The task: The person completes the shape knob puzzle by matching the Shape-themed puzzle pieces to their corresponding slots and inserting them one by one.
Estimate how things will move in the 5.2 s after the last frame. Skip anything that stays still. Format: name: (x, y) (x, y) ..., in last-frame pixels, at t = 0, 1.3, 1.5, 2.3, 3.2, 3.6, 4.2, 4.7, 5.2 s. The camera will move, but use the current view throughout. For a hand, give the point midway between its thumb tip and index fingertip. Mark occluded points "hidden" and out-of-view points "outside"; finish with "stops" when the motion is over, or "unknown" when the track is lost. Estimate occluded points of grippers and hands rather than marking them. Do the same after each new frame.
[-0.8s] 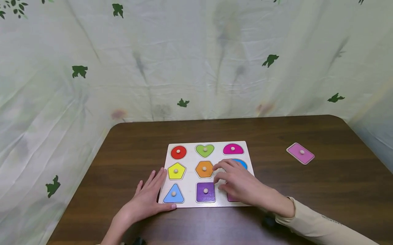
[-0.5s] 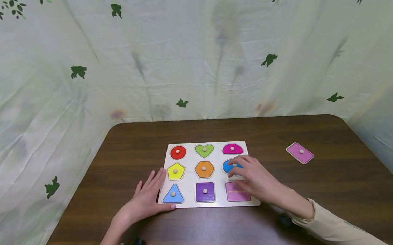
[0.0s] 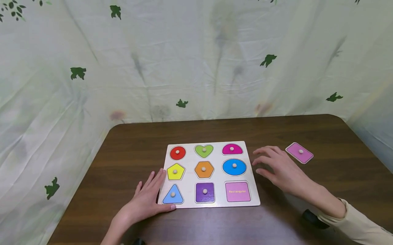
pink rectangle puzzle piece: (300, 153) (299, 153) (299, 153) (299, 153) (295, 155) (294, 156) (281, 160) (268, 165) (254, 177)
right hand: (250, 170) (293, 152) (294, 151) (294, 152) (290, 156) (289, 157) (275, 161) (262, 166) (246, 177)

